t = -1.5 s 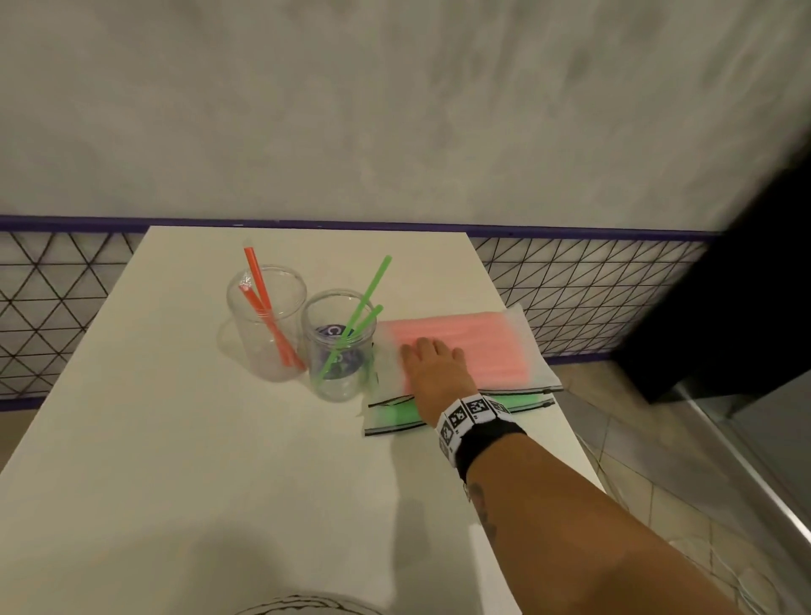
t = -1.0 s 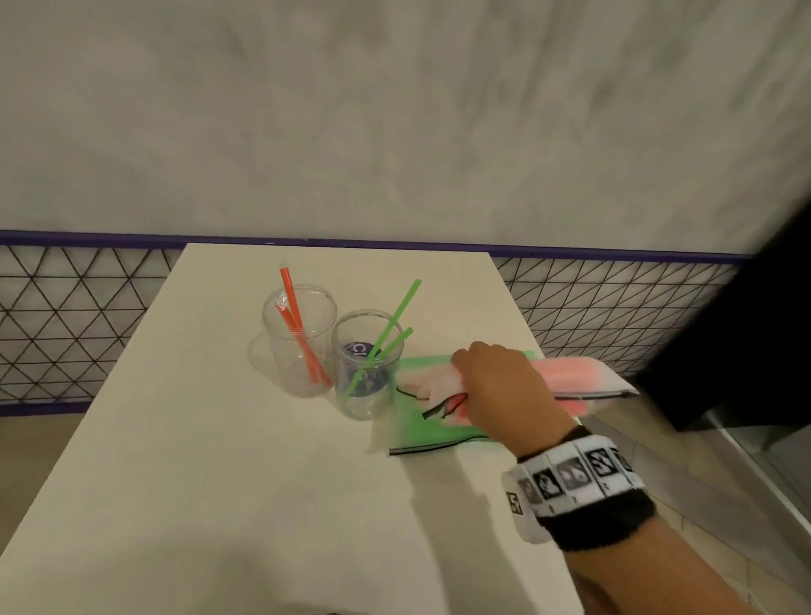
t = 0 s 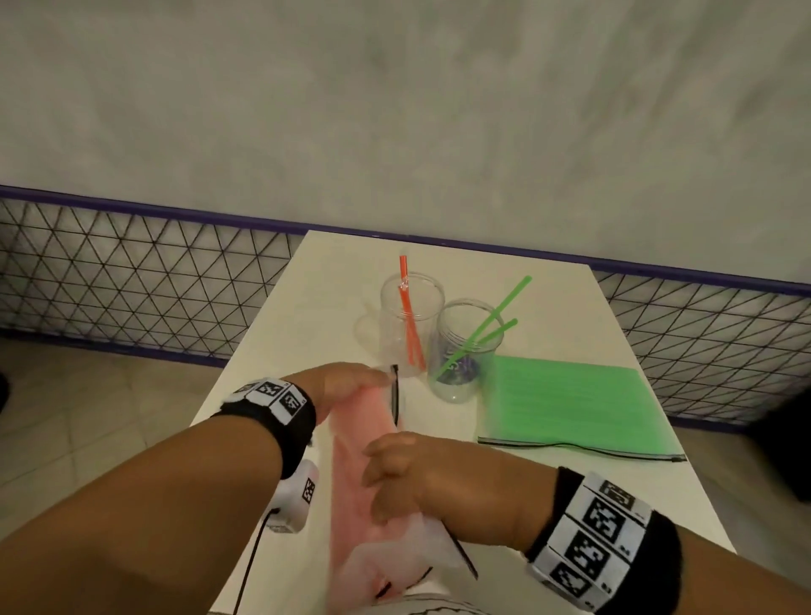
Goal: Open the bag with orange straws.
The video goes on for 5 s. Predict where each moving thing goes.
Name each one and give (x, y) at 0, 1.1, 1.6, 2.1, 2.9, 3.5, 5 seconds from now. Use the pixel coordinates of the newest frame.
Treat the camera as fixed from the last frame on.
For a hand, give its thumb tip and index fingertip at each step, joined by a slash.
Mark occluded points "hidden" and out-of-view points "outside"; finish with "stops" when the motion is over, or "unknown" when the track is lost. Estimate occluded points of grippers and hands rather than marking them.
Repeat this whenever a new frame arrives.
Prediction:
zip bag of orange straws: (367, 495) (405, 444) (413, 455) (414, 454) (417, 465) (409, 479) (400, 488)
left hand: (401, 374)/(392, 386) (351, 379)/(361, 385) (405, 398)/(404, 383) (377, 398)/(377, 409) (417, 435)/(410, 425) (409, 434)/(410, 438) (349, 485)/(373, 429)
right hand: (402, 506)/(379, 511) (370, 388)/(372, 386) (413, 405)/(412, 408) (463, 412)/(469, 414) (503, 432)/(504, 417) (461, 457)/(445, 444) (395, 468)/(394, 445)

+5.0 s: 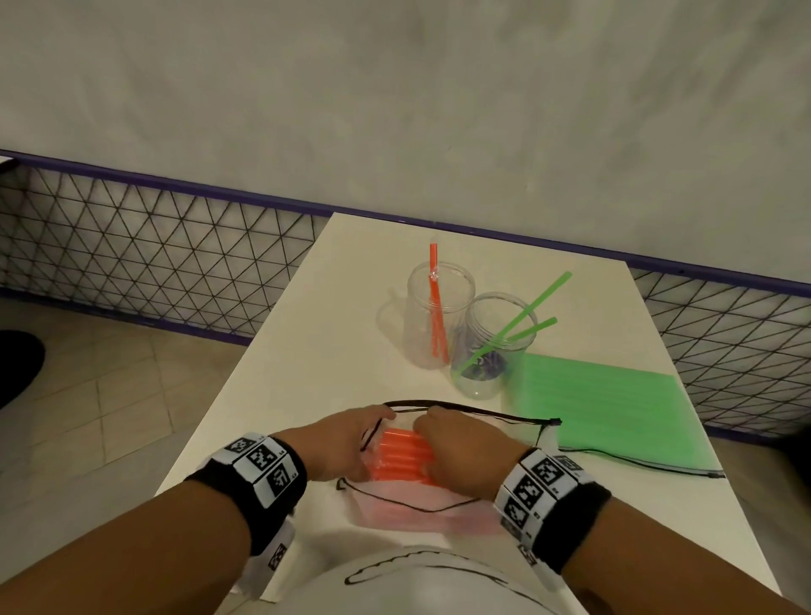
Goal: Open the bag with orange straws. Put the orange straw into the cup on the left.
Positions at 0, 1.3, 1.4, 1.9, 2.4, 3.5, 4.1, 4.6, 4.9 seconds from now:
zip bag of orange straws: (424, 488) (445, 473) (445, 473) (445, 473) (445, 473) (434, 498) (432, 498) (446, 488) (446, 488)
clear plastic cup with orange straws: (438, 316) (437, 313) (434, 317) (412, 357) (414, 365) stops
bunch of wrapped orange straws: (405, 454) (506, 323) (515, 295) (443, 303) (416, 351) hidden hidden hidden hidden
bunch of wrapped orange straws: hidden hidden hidden hidden hidden (409, 459) (416, 430) (482, 316) (474, 266)
left hand: (370, 477)/(395, 422) (436, 326)/(420, 307) (437, 331)/(416, 318) (424, 369)/(394, 347) (432, 370)/(386, 302) (379, 450)/(410, 427) (396, 459)/(408, 445) (413, 388)/(375, 327) (441, 366)/(383, 270)
right hand: (417, 464)/(416, 439) (485, 292)/(483, 281) (497, 257)/(503, 243) (435, 272)/(446, 256) (408, 325)/(402, 282) (411, 470)/(417, 453) (417, 441)/(415, 438) (448, 287)/(444, 279) (456, 228)/(458, 216)

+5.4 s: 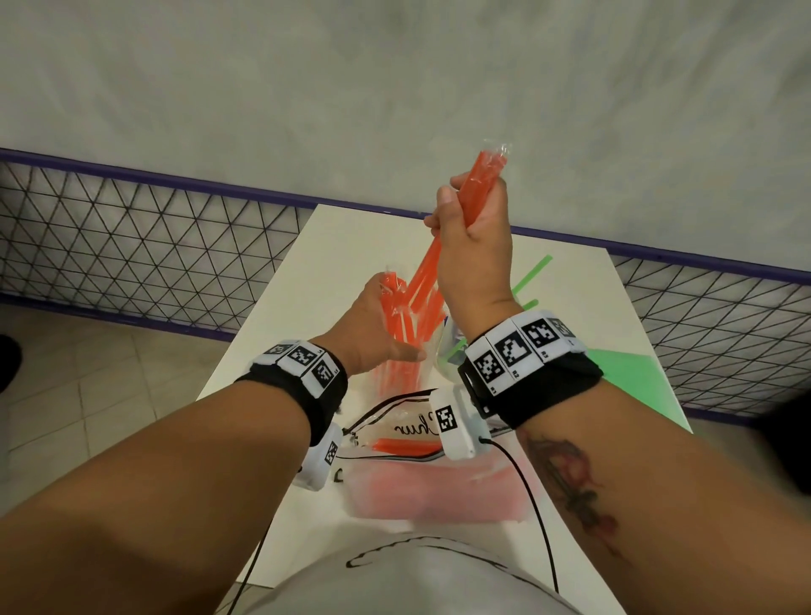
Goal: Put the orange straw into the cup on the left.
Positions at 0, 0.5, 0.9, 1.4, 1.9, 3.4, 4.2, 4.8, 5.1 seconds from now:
zip bag of orange straws: (431, 469) (431, 469) (431, 469) (428, 475) (423, 493) (439, 475) (439, 475) (430, 484) (431, 491)
bunch of wrapped orange straws: (446, 241) (408, 314) hidden hidden hidden hidden hidden hidden hidden
bunch of wrapped orange straws: hidden hidden hidden hidden (404, 458) (438, 249) hidden hidden hidden
left hand: (426, 353)/(394, 279) (421, 354)/(399, 283) (420, 339)/(412, 288) (374, 429)/(367, 416) (398, 456)/(400, 423) (418, 360)/(368, 267) (422, 351)/(399, 294) (372, 465)/(368, 446) (374, 439)/(401, 431)
right hand: (452, 185)/(455, 180) (407, 278)/(433, 227) (372, 317)/(379, 270) (391, 421)/(411, 429) (388, 462)/(409, 452) (428, 196)/(428, 186) (374, 316)/(380, 268) (402, 462)/(408, 445) (398, 462)/(419, 460)

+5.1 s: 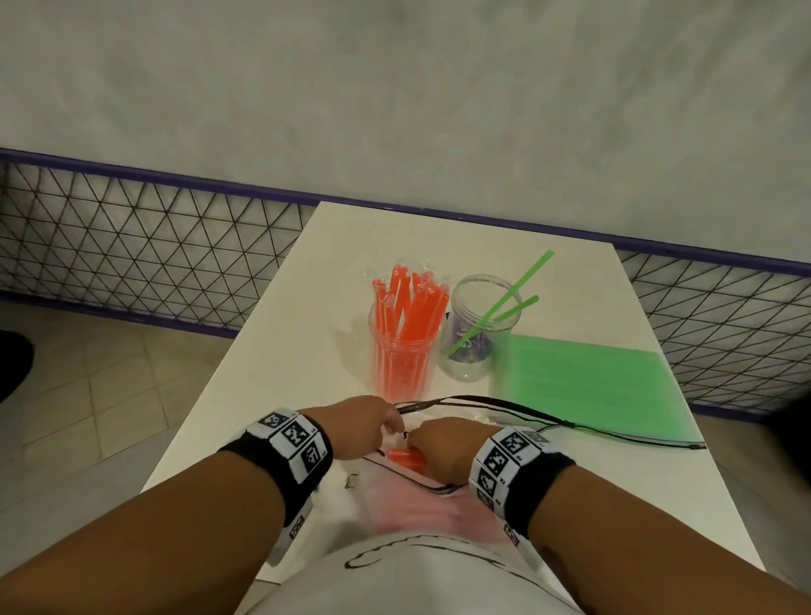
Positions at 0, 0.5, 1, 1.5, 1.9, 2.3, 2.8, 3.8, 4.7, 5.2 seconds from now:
zip bag of orange straws: (431, 488) (430, 478) (436, 466) (436, 466) (436, 466) (436, 466) (432, 476) (436, 466) stops
bunch of wrapped orange straws: (409, 459) (418, 425) (451, 267) (419, 302) hidden hidden hidden hidden hidden hidden
bunch of wrapped orange straws: hidden hidden hidden hidden hidden hidden (406, 460) (437, 349) (407, 309) hidden
left hand: (375, 435)/(402, 428) (380, 476)/(390, 411) (409, 376)/(355, 289) (438, 343)/(400, 277) (421, 341)/(393, 279) (425, 355)/(360, 298) (385, 454)/(390, 413) (383, 388)/(370, 349) (416, 345)/(395, 272) (407, 329)/(387, 294)
right hand: (398, 459)/(420, 457) (429, 439)/(421, 436) (423, 237)/(432, 226) (405, 292)/(457, 211) (392, 301)/(386, 260) (402, 315)/(390, 275) (397, 469)/(418, 455) (401, 333)/(382, 310) (393, 244)/(417, 170) (380, 318)/(373, 271)

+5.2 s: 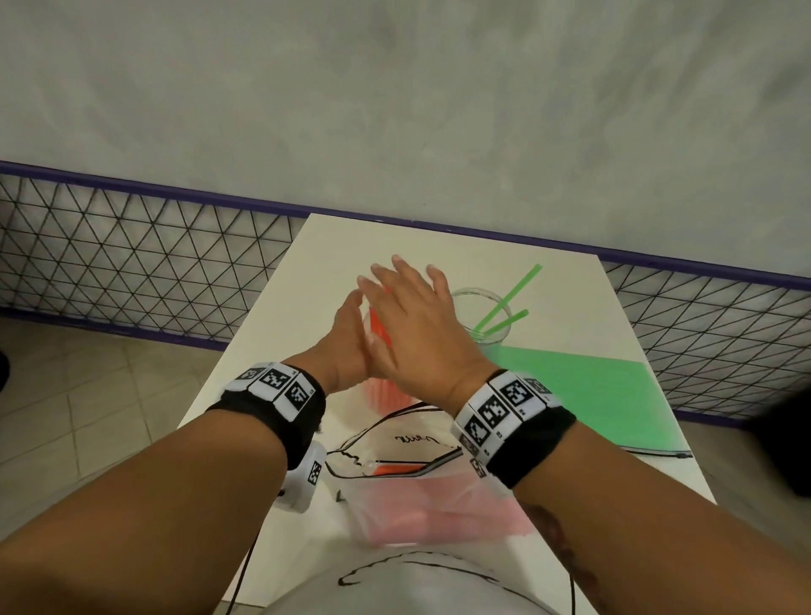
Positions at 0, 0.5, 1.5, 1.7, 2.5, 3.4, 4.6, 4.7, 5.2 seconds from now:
zip bag of orange straws: (431, 484) (423, 498) (427, 486) (427, 486) (427, 486) (423, 502) (437, 489) stops
bunch of wrapped orange straws: hidden (399, 481) (429, 386) (458, 270) hidden hidden hidden hidden hidden
bunch of wrapped orange straws: hidden hidden hidden hidden hidden (399, 502) (475, 253) (463, 248) (466, 278)
left hand: (399, 343)/(379, 307) (351, 442)/(372, 457) (380, 431)/(367, 392) (399, 365)/(349, 286) (411, 354)/(389, 294) (348, 446)/(370, 463) (428, 356)/(374, 270) (434, 358)/(384, 277) (414, 346)/(395, 296)
right hand: (372, 333)/(365, 287) (384, 489)/(411, 473) (407, 394)/(391, 388) (434, 255)/(423, 254) (379, 274)/(379, 224) (413, 531)/(408, 483) (468, 216)/(462, 215) (460, 214)/(455, 213) (477, 234)/(475, 227)

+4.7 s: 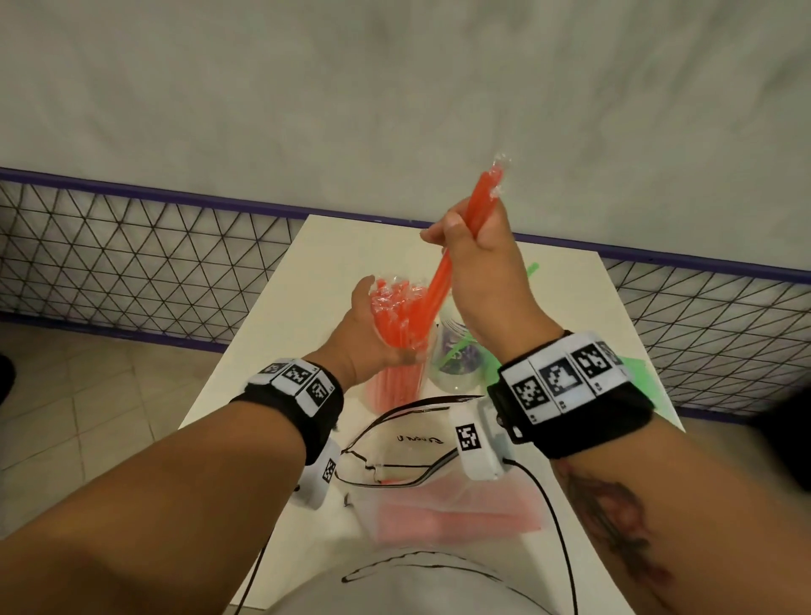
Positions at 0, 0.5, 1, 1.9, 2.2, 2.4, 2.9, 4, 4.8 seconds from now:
zip bag of orange straws: (437, 488) (437, 488) (437, 488) (437, 488) (428, 498) (427, 503) (424, 499) (427, 475) (424, 484)
bunch of wrapped orange straws: (456, 247) (460, 277) (432, 295) hidden hidden hidden hidden hidden hidden
bunch of wrapped orange straws: hidden hidden hidden hidden hidden hidden (410, 481) (430, 427) (472, 261)
left hand: (431, 358)/(380, 278) (411, 346)/(392, 296) (402, 328)/(394, 306) (397, 389)/(361, 370) (350, 469)/(366, 477) (374, 424)/(395, 439) (371, 495)/(395, 455) (358, 473)/(380, 455) (437, 348)/(386, 277)
right hand: (453, 213)/(447, 212) (471, 233)/(468, 226) (424, 272)/(427, 264) (396, 356)/(400, 366) (411, 489)/(419, 478) (414, 491)/(418, 484) (414, 474)/(419, 462) (435, 435)/(441, 443) (458, 228)/(451, 227)

